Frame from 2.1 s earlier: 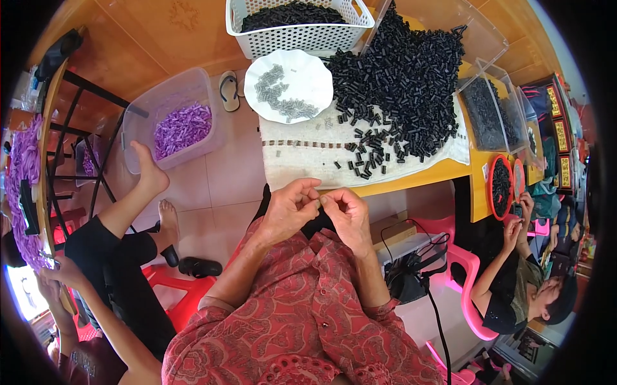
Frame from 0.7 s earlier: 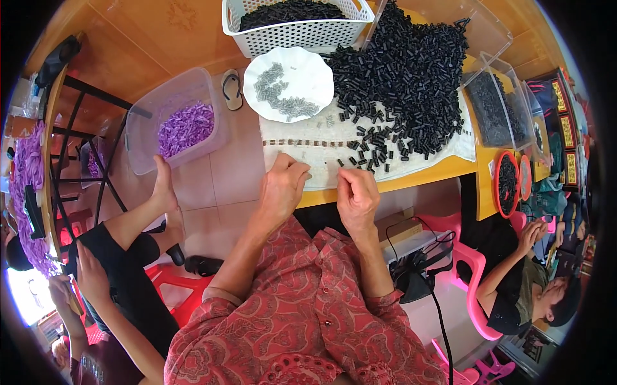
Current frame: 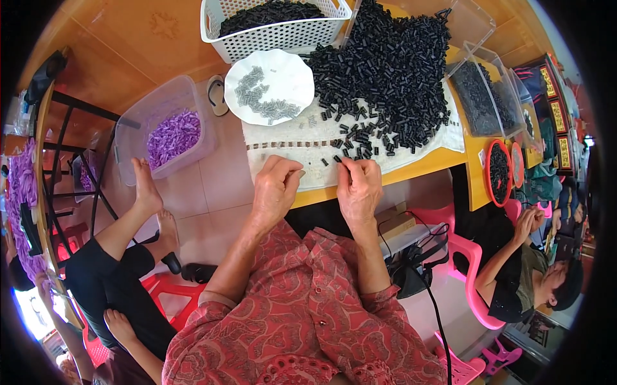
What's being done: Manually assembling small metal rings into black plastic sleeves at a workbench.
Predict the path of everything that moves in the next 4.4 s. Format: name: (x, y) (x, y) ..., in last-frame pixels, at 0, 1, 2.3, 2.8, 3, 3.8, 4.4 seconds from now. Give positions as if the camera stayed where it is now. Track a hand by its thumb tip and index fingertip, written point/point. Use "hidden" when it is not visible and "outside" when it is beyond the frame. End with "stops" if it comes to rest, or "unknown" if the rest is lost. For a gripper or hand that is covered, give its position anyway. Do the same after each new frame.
black plastic sleeve: (337, 159) (306, 183) (287, 183) (291, 186) (291, 185) (291, 185) (297, 193)
left hand: (299, 173)/(298, 167) (299, 184)/(305, 176) (288, 189)/(287, 172) (292, 191)/(292, 179) (292, 190)/(294, 180) (290, 189)/(293, 177) (293, 196)/(296, 183)
right hand: (345, 168)/(347, 162) (315, 189)/(317, 181) (306, 181)/(306, 175) (299, 184)/(298, 179) (301, 184)/(299, 179) (301, 186)/(298, 180) (305, 197)/(301, 186)

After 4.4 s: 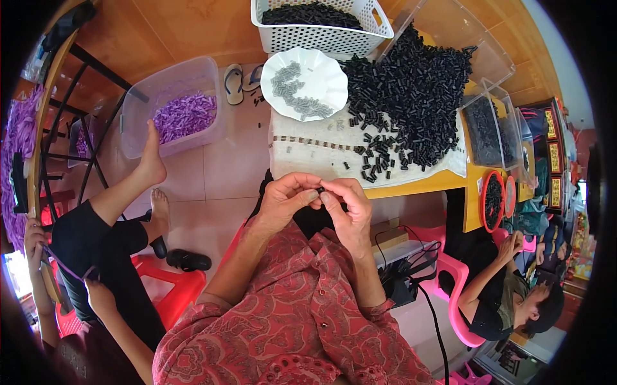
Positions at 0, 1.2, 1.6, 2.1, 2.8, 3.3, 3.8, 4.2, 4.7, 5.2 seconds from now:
black plastic sleeve: (320, 191) (316, 187) (314, 183) (310, 180) (309, 181) (310, 181) (310, 183) (312, 185) (313, 190) (317, 189)
small black plastic insert: (346, 165) (346, 165) (346, 165) (343, 168) (318, 187) (314, 188) (312, 189) hidden hidden hidden
left hand: (313, 193)/(317, 181) (309, 187)/(317, 180) (305, 183)/(314, 175) (302, 183)/(309, 169) (300, 183)/(307, 171) (301, 184)/(307, 171) (301, 185)/(307, 173) (303, 187)/(309, 175) (305, 193)/(310, 180) (308, 190)/(316, 180)
right hand: (327, 195)/(326, 184) (350, 183)/(351, 176) (357, 171)/(359, 166) (348, 172)/(349, 168) (322, 194)/(325, 188) (319, 193)/(322, 188) (316, 192)/(322, 189) (316, 193)/(323, 191) (315, 200)/(323, 198) (318, 199)/(327, 198)

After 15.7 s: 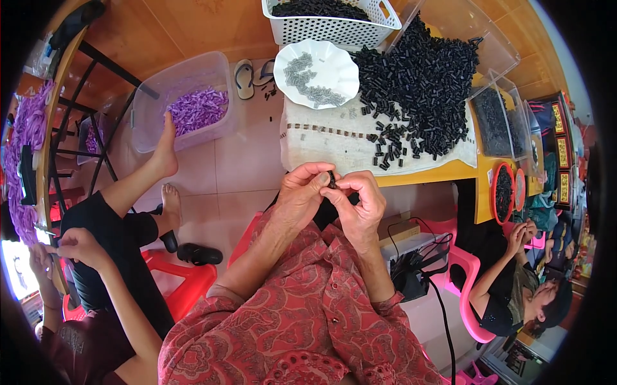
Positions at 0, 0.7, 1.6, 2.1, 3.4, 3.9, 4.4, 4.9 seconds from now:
left hand: (322, 176)/(329, 166) (317, 171)/(325, 159) (318, 176)/(326, 165) (320, 179)/(327, 169) (330, 196)/(337, 166) (333, 194)/(341, 166) (325, 176)/(334, 156) (320, 170)/(331, 156)
right hand: (329, 187)/(342, 184) (333, 183)/(341, 180) (330, 184)/(339, 183) (328, 190)/(337, 186) (333, 188)/(344, 172) (336, 188)/(347, 173) (332, 189)/(339, 166) (331, 183)/(336, 163)

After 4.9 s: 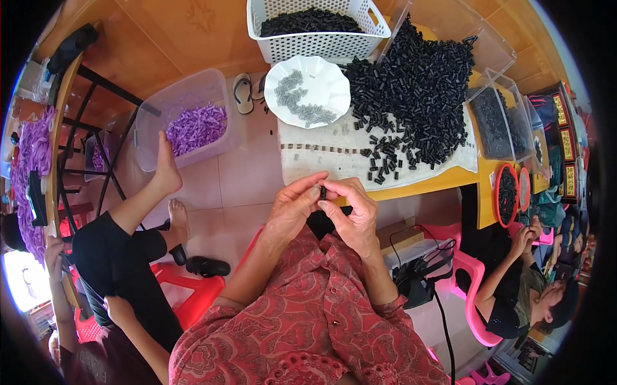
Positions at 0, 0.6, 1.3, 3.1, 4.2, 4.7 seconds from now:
black plastic sleeve: (323, 193) (324, 167) hidden (320, 99) (325, 40) hidden
left hand: (315, 189)/(326, 174) (316, 168)/(322, 158) (320, 41)/(315, 39) (316, 94)/(320, 92) (342, 43)/(337, 37) (361, 157)/(365, 146)
right hand: (325, 202)/(329, 183) (336, 191)/(342, 169) (335, 196)/(334, 188) (332, 199)/(332, 193) stops

